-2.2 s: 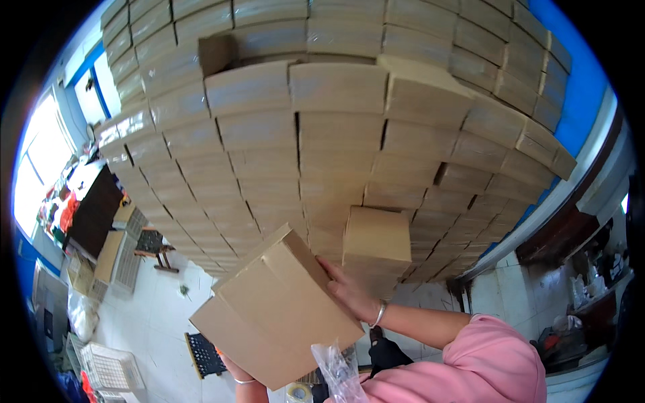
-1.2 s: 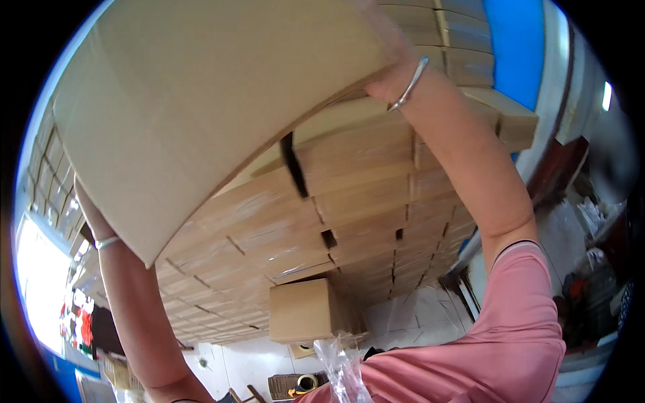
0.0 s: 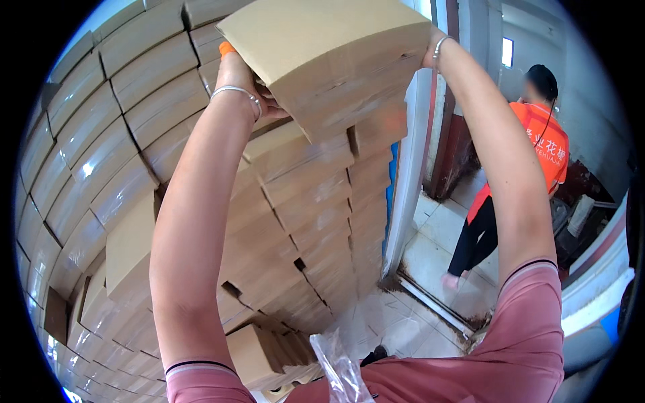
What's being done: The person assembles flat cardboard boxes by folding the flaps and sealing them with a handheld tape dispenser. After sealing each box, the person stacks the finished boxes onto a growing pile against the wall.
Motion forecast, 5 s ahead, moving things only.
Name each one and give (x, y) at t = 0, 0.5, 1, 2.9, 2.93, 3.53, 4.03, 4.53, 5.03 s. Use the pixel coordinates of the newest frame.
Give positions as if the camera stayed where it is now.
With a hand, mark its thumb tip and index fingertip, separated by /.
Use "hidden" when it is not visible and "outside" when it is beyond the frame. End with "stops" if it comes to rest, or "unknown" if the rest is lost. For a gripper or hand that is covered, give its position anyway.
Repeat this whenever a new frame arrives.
stack of cardboard boxes: (328, 58) (347, 59) (247, 99) hidden hidden hidden hidden (133, 262) hidden
stack of cardboard boxes: (257, 353) (257, 353) (257, 353) (257, 353) (257, 353) (261, 365) (238, 392) (117, 384) (69, 314)
left hand: (249, 42)/(274, 50) (289, 31)/(301, 41) (211, 104)/(211, 90) (227, 398)/outside (228, 398)/outside (237, 377)/(253, 369) outside outside unknown
right hand: (387, 2)/(373, 24) (404, 23)/(389, 35) (340, 40)/(338, 46) (306, 336)/(311, 337) (303, 338)/(309, 340) (287, 341)/(289, 349) (264, 366)/(272, 366) (146, 357)/(168, 370) (78, 225)/(116, 257)

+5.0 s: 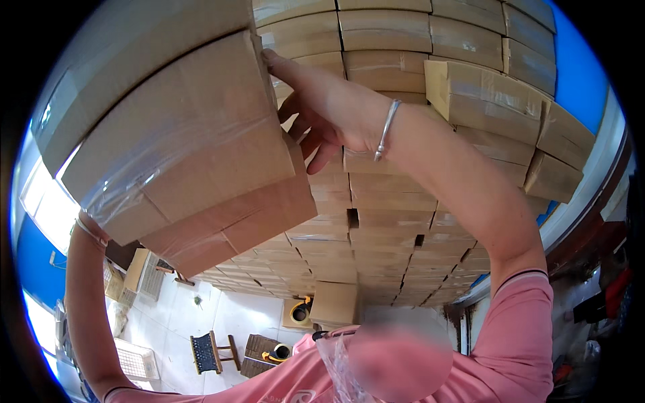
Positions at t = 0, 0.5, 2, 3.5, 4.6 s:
stack of cardboard boxes: (176, 136) (261, 76) (377, 6) (202, 75) hidden
left hand: (88, 168)/(107, 168) (146, 69)/(166, 76) outside (205, 106)/(220, 95) (154, 176)/(144, 158)
right hand: (266, 55)/(277, 116) outside/(335, 32) outside (214, 52)/(226, 26) (199, 170)/(190, 153)

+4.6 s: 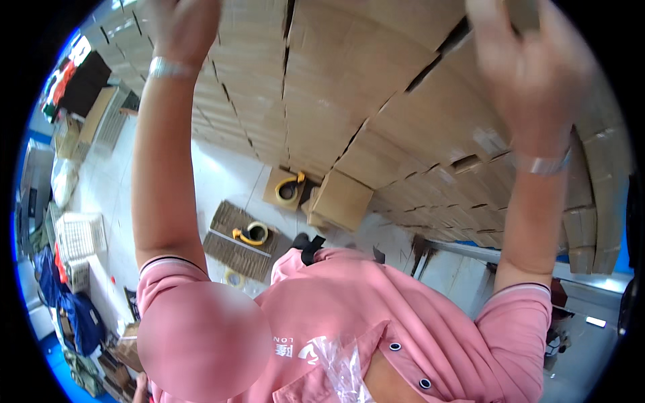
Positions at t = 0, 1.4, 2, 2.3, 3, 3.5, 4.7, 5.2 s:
stack of cardboard boxes: (343, 199) (345, 230) (189, 190) hidden hidden hidden hidden hidden
right hand: (475, 7)/outside (366, 228)/(360, 232) (267, 157)/(257, 127) unknown

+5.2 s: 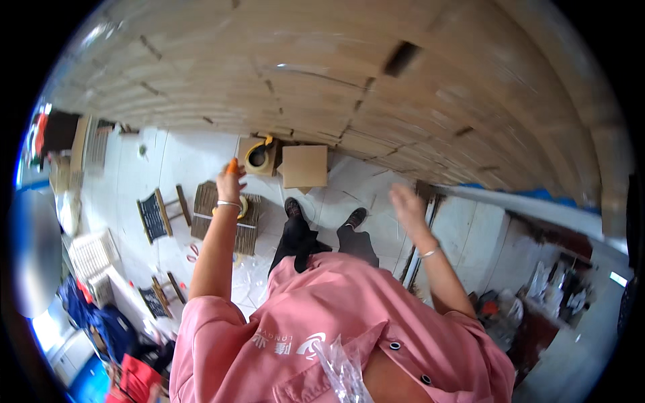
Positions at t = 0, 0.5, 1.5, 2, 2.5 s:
stack of open cardboard boxes: (304, 166) (304, 166) (311, 181) (314, 201) (289, 236)
left hand: (234, 158)/(241, 163) (292, 194)/(279, 193) (294, 195)/(296, 192) (302, 216)/(306, 214) (276, 260)/(280, 257)
right hand: (392, 192)/(393, 188) (333, 182)/(339, 186) (334, 153)/(334, 159) (326, 171)/(326, 173) (311, 188)/(307, 185)

